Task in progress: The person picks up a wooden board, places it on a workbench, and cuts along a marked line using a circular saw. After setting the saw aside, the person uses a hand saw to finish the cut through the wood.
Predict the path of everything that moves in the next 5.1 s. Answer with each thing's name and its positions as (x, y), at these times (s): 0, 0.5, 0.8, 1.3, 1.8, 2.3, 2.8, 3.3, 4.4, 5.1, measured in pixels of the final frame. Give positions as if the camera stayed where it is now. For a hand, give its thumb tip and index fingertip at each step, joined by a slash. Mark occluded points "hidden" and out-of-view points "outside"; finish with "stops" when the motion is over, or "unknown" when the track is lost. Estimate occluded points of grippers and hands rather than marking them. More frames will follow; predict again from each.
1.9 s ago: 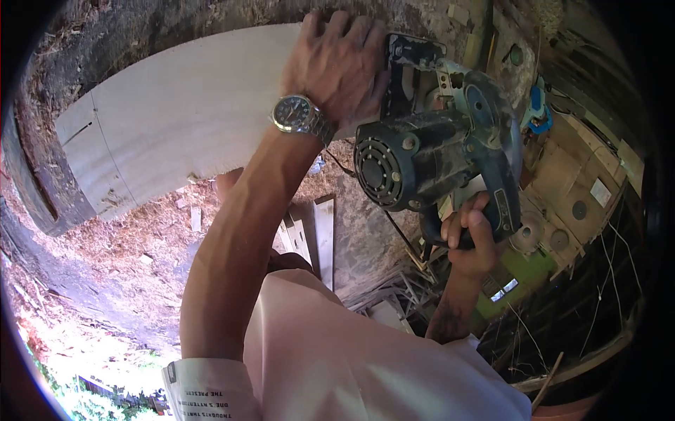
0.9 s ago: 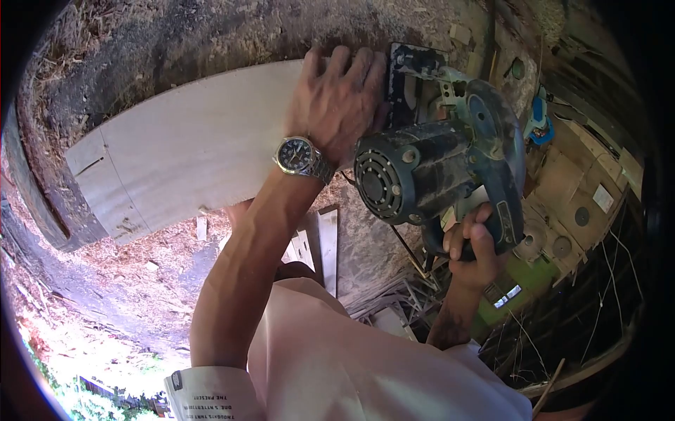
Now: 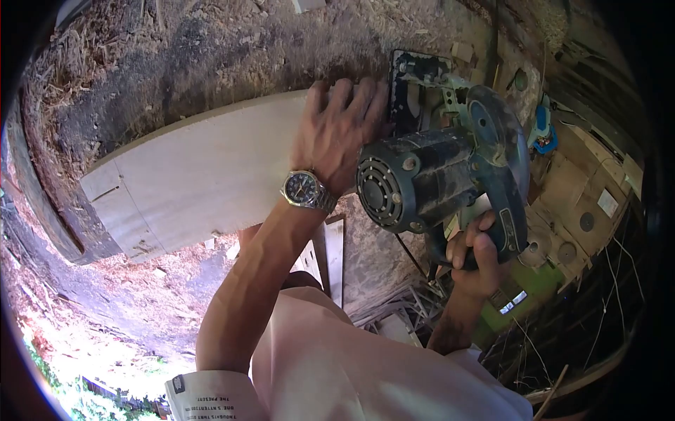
dark teal circular saw: (451, 166) (460, 156) (463, 148) (479, 115) (461, 315) (452, 340) (447, 334) (482, 321) (425, 251) (412, 241)
pale wooden board with marked ends: (253, 160) (258, 161) (258, 159) (253, 160) (348, 161) (366, 151) (485, 289) (221, 135) (268, 154) (237, 150)
left hand: (384, 133)/(382, 82) (385, 147)/(385, 82) (382, 139)/(384, 83) (384, 141)/(382, 85) (457, 146)/(484, 116) (425, 120)/(454, 98) (521, 214)/(530, 194) unknown
right hand: (476, 239)/(490, 211) (487, 231)/(502, 201) (492, 226)/(503, 196) (512, 184)/(519, 158) (454, 345)/(456, 343) (450, 358)/(447, 355) (445, 351)/(442, 348) (480, 337)/(478, 333) (424, 300)/(429, 285) (433, 305)/(442, 278)

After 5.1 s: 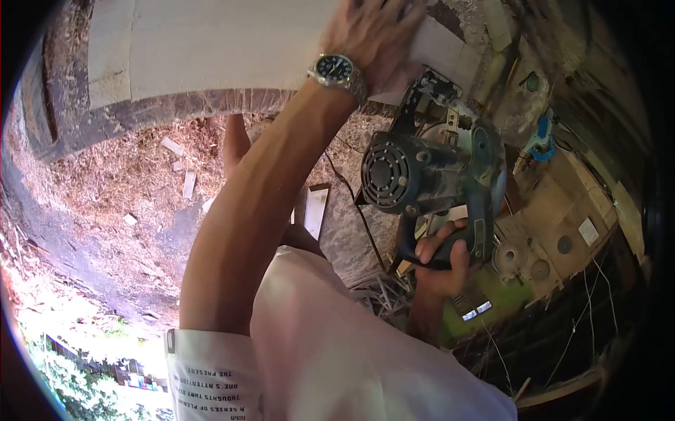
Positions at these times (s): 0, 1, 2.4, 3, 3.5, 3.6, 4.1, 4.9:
dark teal circular saw: (438, 171) (440, 169) (441, 163) (442, 161) (443, 158) (443, 158) (441, 167) (442, 166)
pale wooden board with marked ends: (274, 37) (284, 34) stops
left hand: (425, 62)/outside (421, 58)/outside (421, 52)/(415, 0) stops
right hand: (456, 244)/(464, 217) (443, 240)/(455, 228) (447, 234)/(458, 224) (447, 234)/(458, 224) (451, 232)/(461, 218) (452, 231)/(461, 218) (446, 240)/(458, 225) (450, 236)/(457, 229)

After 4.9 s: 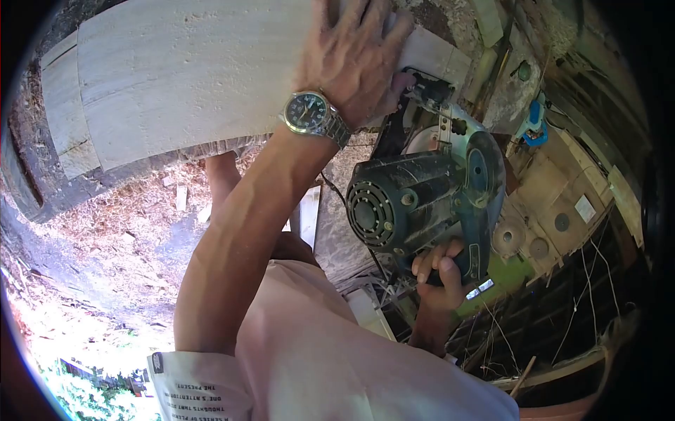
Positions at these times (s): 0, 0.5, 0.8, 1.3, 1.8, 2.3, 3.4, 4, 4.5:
dark teal circular saw: (435, 189) (434, 188) (436, 186) (437, 181) (440, 175) (444, 170) (448, 152) (456, 140) (466, 124)
left hand: (407, 66)/(405, 11) (413, 61)/(405, 11) (409, 59)/(402, 14) (408, 52)/(402, 13) (412, 46)/(405, 13) (414, 35)/(404, 13) (414, 16)/(400, 6) (414, 23)/(393, 17) (407, 25)/(394, 18)
right hand: (442, 261)/(449, 253) (444, 262)/(452, 248) (445, 260)/(454, 245) (448, 257)/(458, 240) (452, 253)/(461, 236) (460, 249)/(464, 228) (468, 236)/(479, 213) (485, 228)/(486, 201) (497, 213)/(499, 187)

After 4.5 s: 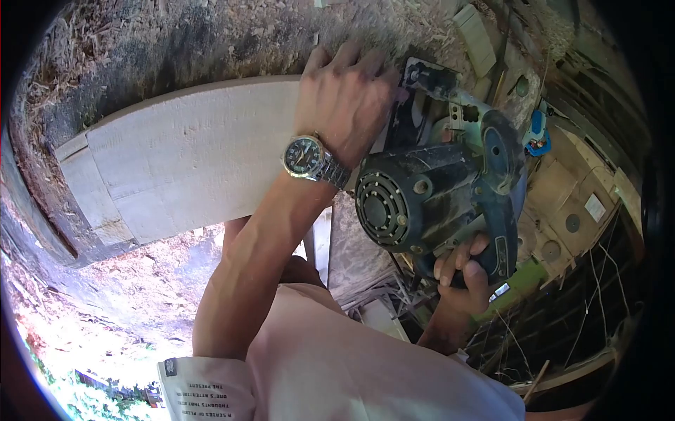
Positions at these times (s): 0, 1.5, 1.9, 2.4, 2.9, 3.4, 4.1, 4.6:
dark teal circular saw: (448, 184) (482, 217) (488, 305) (494, 291) (489, 281) (494, 283) (474, 333) (463, 302)
pale wooden board with marked ends: (266, 145) (267, 145) (335, 152) (398, 165) (379, 196) (347, 174) (424, 134) (309, 154)
left hand: (393, 92)/(380, 84) (381, 80)/(376, 66) (445, 126)/(473, 106) (486, 89)/(486, 50) (365, 239)/(409, 188) (312, 199)/(378, 171) (455, 173)/(448, 57) (316, 134)/(318, 69)
right hand: (471, 266)/(477, 240) (493, 289)/(502, 262) (484, 328)/(483, 327) (494, 305)/(492, 302) (494, 296)/(493, 291) (500, 300)/(500, 295) (476, 354)/(475, 346) (456, 331)/(459, 323)

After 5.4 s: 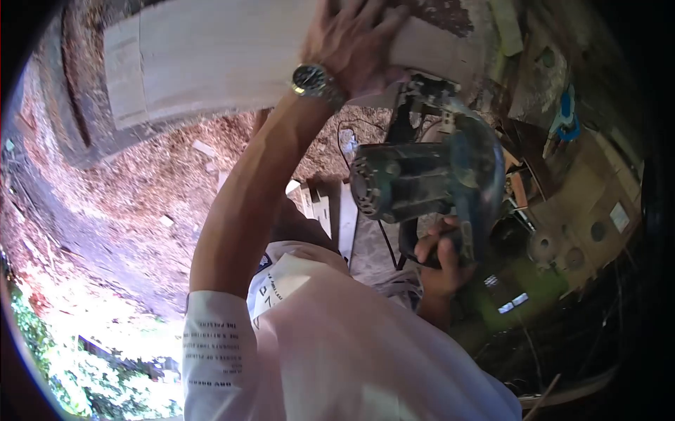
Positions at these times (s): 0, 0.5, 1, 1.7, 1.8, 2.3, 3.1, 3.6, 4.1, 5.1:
dark teal circular saw: (435, 171) (438, 166) (440, 163) (440, 161) (439, 159) (440, 158) (443, 152) (446, 142) (450, 135) (446, 151)
pale wooden board with marked ends: (280, 51) (270, 64) (275, 60) (277, 59) (278, 59) (279, 60) (279, 57) (277, 54) (280, 49) (284, 50)
left hand: (407, 58)/(409, 1) (409, 55)/(399, 1) (407, 53)/(402, 0) stops
right hand: (441, 240)/(450, 216) (448, 238)/(455, 226) (446, 238)/(459, 221) (447, 237)/(460, 222) (448, 234)/(460, 220) (447, 232)/(459, 220) (452, 228)/(463, 217) (458, 220)/(469, 206) (463, 211)/(474, 197) (457, 225)/(468, 210)

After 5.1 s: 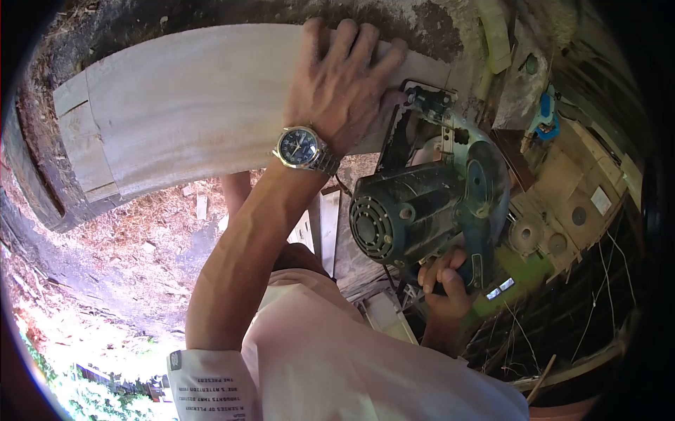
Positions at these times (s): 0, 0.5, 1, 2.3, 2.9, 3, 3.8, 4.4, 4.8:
dark teal circular saw: (436, 198) (439, 187) (446, 177) (458, 154) (463, 141) (464, 140) (470, 125) (479, 103) (530, 142)
pale wooden board with marked ends: (258, 98) (256, 98) (251, 97) (263, 97) (267, 95) (268, 93) (271, 91) (275, 83) (282, 84)
left hand: (399, 90)/(401, 45) (400, 91)/(404, 44) (400, 90)/(406, 44) (398, 93)/(399, 40) (396, 93)/(400, 36) (392, 93)/(399, 37) (380, 101)/(401, 36) (378, 85)/(397, 33) (380, 84)/(395, 29)
right hand: (446, 272)/(456, 257) (452, 268)/(463, 250) (463, 259)/(469, 238) (479, 241)/(488, 217) (488, 233)/(497, 206) (488, 231)/(498, 205) (501, 219)/(507, 191) (516, 200)/(521, 167) (545, 224)/(547, 200)

